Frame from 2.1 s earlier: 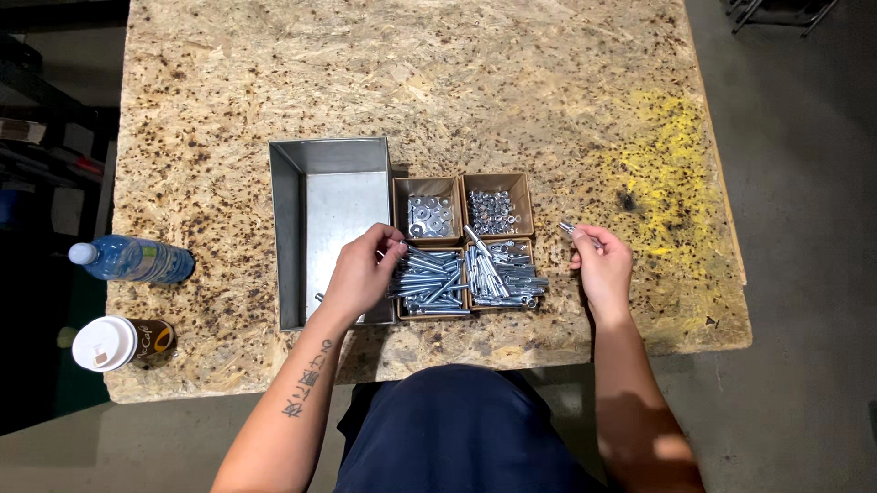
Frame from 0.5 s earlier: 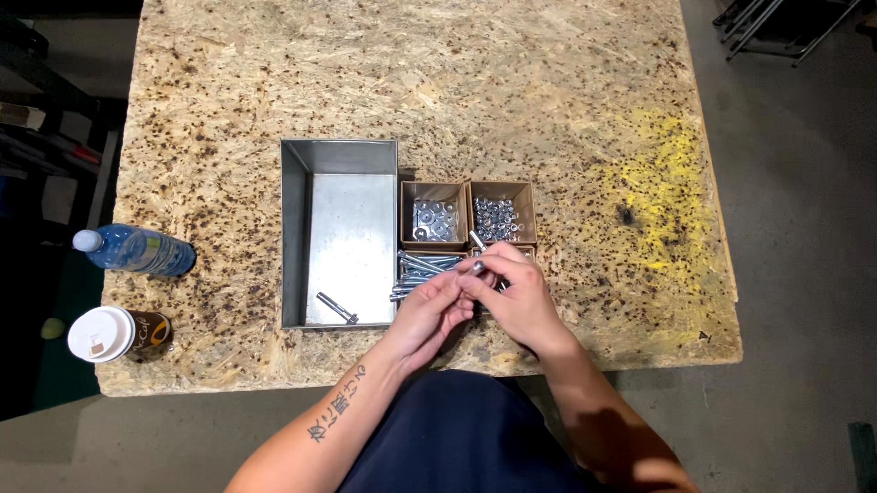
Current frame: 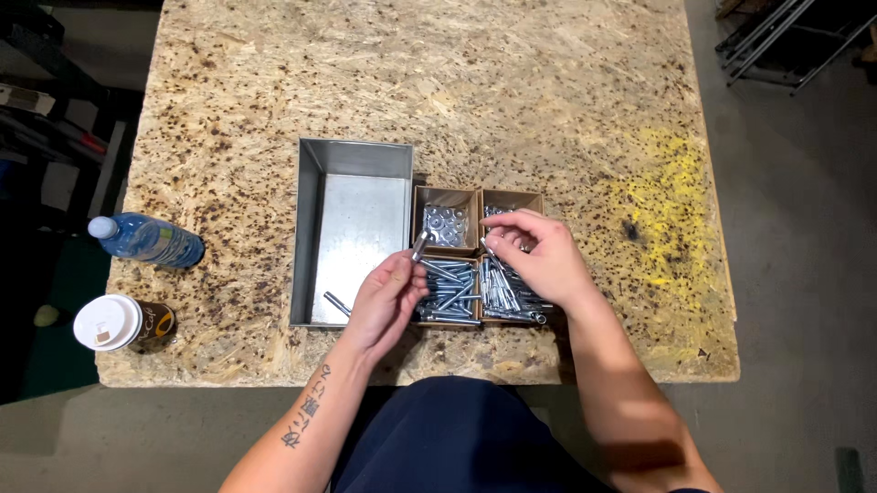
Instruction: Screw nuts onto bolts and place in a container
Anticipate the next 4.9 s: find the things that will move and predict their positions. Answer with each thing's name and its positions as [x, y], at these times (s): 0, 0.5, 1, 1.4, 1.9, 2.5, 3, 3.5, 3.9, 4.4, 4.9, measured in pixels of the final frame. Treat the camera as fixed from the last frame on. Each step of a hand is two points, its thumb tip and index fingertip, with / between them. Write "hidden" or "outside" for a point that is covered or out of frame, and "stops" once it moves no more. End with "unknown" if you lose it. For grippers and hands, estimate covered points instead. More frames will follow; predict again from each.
steel bolt: [415, 252] [401, 231] [390, 242] [396, 238] [451, 239] [441, 249] [426, 250] [422, 247] [445, 251] [456, 257] [462, 266]
metal sleeve: [419, 246] [405, 224] [394, 237] [400, 233] [455, 236] [442, 248] [427, 249] [424, 245] [446, 249] [457, 256] [463, 265]
flat washer: hidden hidden hidden [436, 216] [473, 217] [454, 236] [435, 237] [432, 236] [458, 239] [471, 249] [474, 255]
hex nut: hidden hidden hidden hidden hidden hidden hidden hidden [484, 228] [473, 244] [476, 250]
left hand: [406, 262]/[421, 254] [385, 246]/[400, 239] [372, 256]/[384, 251] [376, 253]/[387, 248] [430, 254]/[437, 253] [426, 260]/[438, 254] [410, 263]/[423, 255] [406, 260]/[418, 254] [425, 262]/[436, 258] [433, 267]/[444, 263] [443, 273]/[457, 268]
right hand: [489, 248]/[483, 226] [463, 224]/[455, 222] [438, 220]/[439, 222] [436, 228]/[440, 230] [478, 228]/[470, 218] [524, 200]/[521, 188] [513, 230]/[512, 232] [514, 242]/[517, 236] [492, 231]/[485, 220] [479, 249]/[478, 243] [467, 255]/[492, 260]

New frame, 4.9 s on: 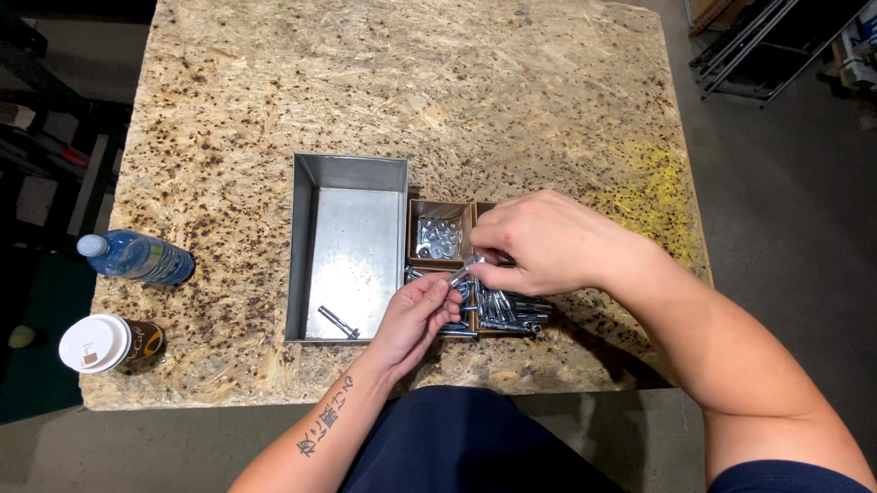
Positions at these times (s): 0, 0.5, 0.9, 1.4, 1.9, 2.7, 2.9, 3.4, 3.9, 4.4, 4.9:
steel bolt: [459, 275] [466, 271] [466, 266] [465, 271] [467, 268] [468, 271] [467, 276] [350, 259] [342, 276] [334, 293] [334, 293]
metal sleeve: [460, 274] [466, 271] [466, 266] [465, 271] [467, 267] [468, 271] [467, 276] [349, 259] [343, 275] [336, 291] [336, 291]
flat washer: [471, 264] [477, 261] [476, 255] [472, 264] [472, 261] [476, 267] [478, 274] [361, 254] hidden hidden hidden
hex nut: [478, 259] [481, 257] [480, 251] [476, 261] [477, 256] [481, 264] [482, 273] [365, 253] hidden hidden hidden
steel bolt: hidden hidden hidden hidden hidden hidden hidden hidden hidden [425, 298] [442, 279]
metal sleeve: hidden hidden hidden hidden hidden hidden hidden hidden [524, 316] [520, 283] [502, 289]
left hand: [441, 282]/[454, 277] [448, 279]/[463, 274] [450, 274]/[467, 270] [448, 276]/[464, 270] [452, 276]/[468, 270] [450, 273]/[464, 268] [449, 273]/[464, 268] [352, 272]/[345, 267] [394, 282]/[387, 273] [413, 306]/[407, 304] [418, 276]/[422, 268]
right hand: [469, 264]/[494, 268] [495, 280]/[480, 235] [541, 260]/[500, 229] [520, 273]/[491, 258] [513, 282]/[491, 237] [513, 285]/[498, 253] [504, 294]/[487, 244] [535, 296]/[536, 287] [512, 319]/[522, 317] [532, 305]/[534, 297] [524, 303]/[522, 290]

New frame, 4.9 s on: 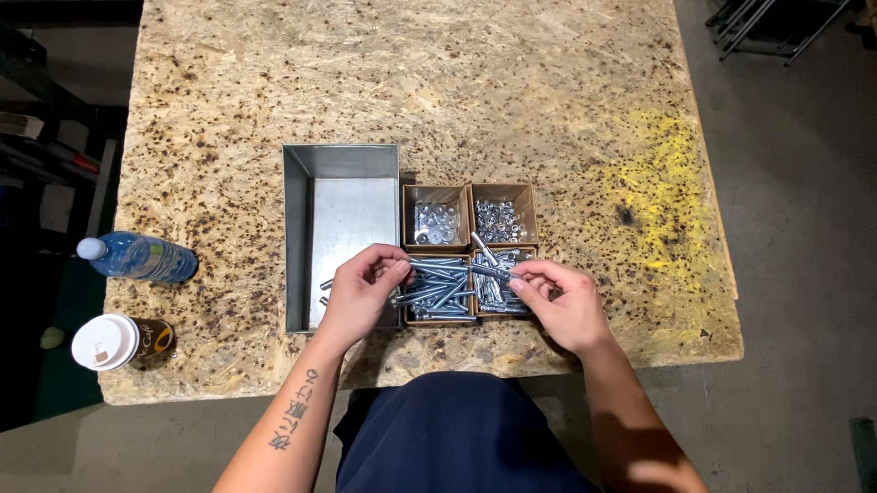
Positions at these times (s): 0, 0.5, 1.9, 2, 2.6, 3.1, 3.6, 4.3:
steel bolt: [432, 267] [444, 269] [380, 256] [381, 255] [395, 239] [384, 239] [396, 233] [432, 246]
metal sleeve: [495, 274] [498, 273] [384, 250] [385, 249] [398, 233] [385, 233] [398, 230] [434, 243]
flat washer: hidden hidden hidden hidden hidden hidden [427, 202] [441, 231]
left hand: [406, 265]/[410, 257] [419, 268]/[421, 262] [365, 274]/[375, 264] [366, 273]/[376, 263] [381, 263]/[390, 255] [374, 254]/[385, 252] [376, 248]/[382, 245] [417, 250]/[429, 249]
right hand: [517, 287]/[515, 274] [519, 285]/[517, 274] [437, 219]/[439, 223] [436, 218]/[439, 222] [434, 227]/[439, 232] [438, 218]/[443, 224] [433, 215]/[428, 191] [442, 249]/[436, 244]

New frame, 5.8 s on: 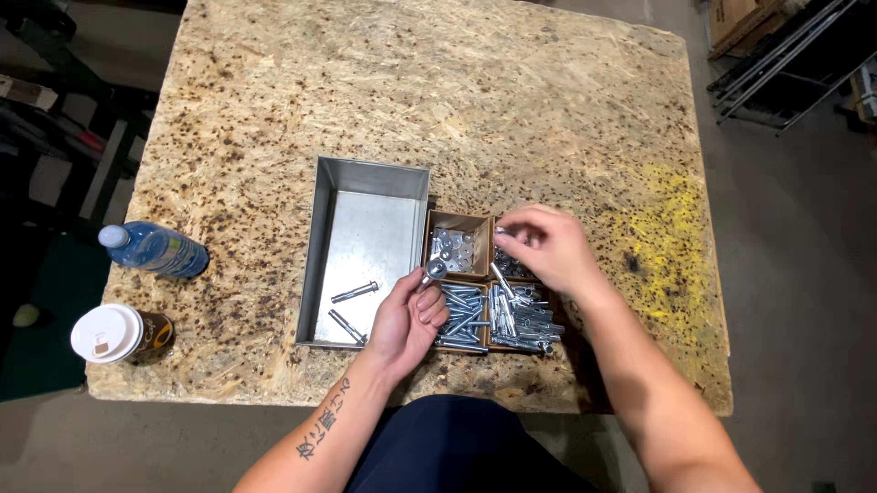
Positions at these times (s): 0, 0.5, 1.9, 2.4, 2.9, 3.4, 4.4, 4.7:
steel bolt: [429, 277] [457, 285] [463, 284] [464, 283] [463, 291] [446, 278] [341, 268] [341, 268]
metal sleeve: [429, 277] [456, 285] [461, 285] hidden hidden hidden [341, 268] [341, 268]
flat washer: [436, 268] [464, 278] [468, 280] [467, 282] [466, 291] [449, 275] [355, 256] [355, 256]
hex nut: [499, 230] [470, 275] [473, 278] [469, 280] [469, 291] [452, 275] [357, 253] [357, 253]
left hand: [418, 268]/[420, 290] [446, 273]/[448, 295] [456, 275]/[454, 290] [457, 275]/[456, 282] [459, 278]/[456, 283] [439, 268]/[436, 271] [409, 286]/[409, 274] [421, 314]/[421, 299]
right hand: [498, 245]/[496, 234] [466, 284]/[465, 265] [533, 269]/[515, 268] [512, 291]/[491, 266] [493, 325]/[469, 272] [526, 286]/[518, 292] [533, 302]/[532, 289] [535, 302]/[534, 291]

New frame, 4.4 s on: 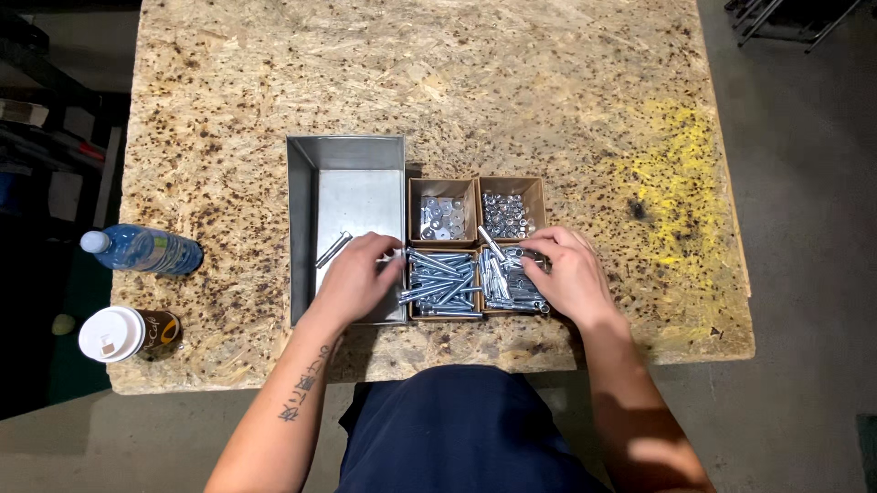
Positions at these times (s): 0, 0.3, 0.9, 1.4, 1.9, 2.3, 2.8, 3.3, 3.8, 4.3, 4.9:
steel bolt: hidden hidden hidden hidden hidden hidden hidden hidden [447, 198] [462, 215] [459, 218]
metal sleeve: hidden [527, 251] [540, 247] [545, 241] [560, 247] [598, 247] [652, 257] [644, 265] [632, 267] [499, 257] [523, 258]
cardboard box of washers: [443, 211] [443, 211] [443, 211] [443, 211] [443, 211] [445, 208] [443, 192] [421, 193] [444, 181] [436, 201] [440, 214]
left hand: [395, 260]/[395, 248] [408, 287]/[409, 272] [411, 287]/[406, 273] [409, 274]/[398, 261] [421, 257]/[424, 251] [444, 256]/[438, 267] [425, 239]/[442, 236] [422, 252]/[423, 260] [443, 219]/[423, 225] [456, 229]/[443, 234] [448, 237]/[445, 242]
right hand: [525, 263]/[524, 249] [527, 263]/[526, 251] [537, 251]/[539, 238] [537, 238]/[531, 227] [552, 249]/[544, 238] [577, 248]/[569, 240] [642, 255]/[634, 255] [634, 261]/[628, 261] [612, 249]/[612, 251] [491, 269]/[497, 264] [508, 274]/[513, 270]

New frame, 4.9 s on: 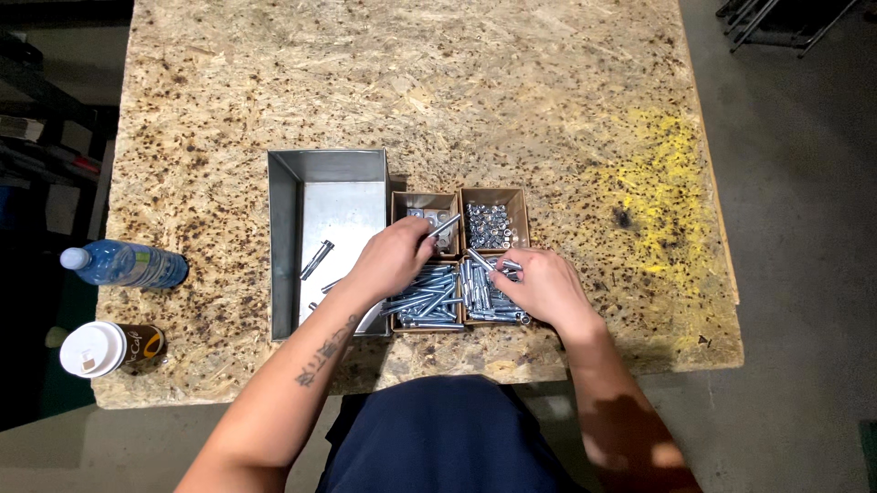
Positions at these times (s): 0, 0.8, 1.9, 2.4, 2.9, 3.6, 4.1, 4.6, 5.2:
steel bolt: [444, 226] [436, 253] [371, 239] [364, 225] [360, 224] [363, 229] [410, 230] [373, 228] [382, 237]
metal sleeve: [508, 266] [492, 260] [373, 232] [367, 218] [364, 218] [366, 225] [414, 226] [374, 225] [385, 234]
flat washer: hidden hidden hidden hidden hidden [405, 212] [418, 205] [384, 208] [396, 219]
left hand: [433, 246]/[431, 250] [404, 249]/[417, 240] [363, 250]/[385, 254] [350, 241]/[370, 248] [345, 243]/[362, 240] [344, 248]/[359, 243] [393, 247]/[411, 244] [358, 249]/[382, 242] [363, 256]/[385, 251]
right hand: [493, 281]/[499, 278] [474, 267]/[467, 249] [494, 232]/[500, 230] [487, 231]/[495, 227] [438, 232]/[439, 230] [416, 234]/[419, 233] [427, 209]/[422, 208] [495, 213]/[489, 212] [495, 217]/[495, 226]

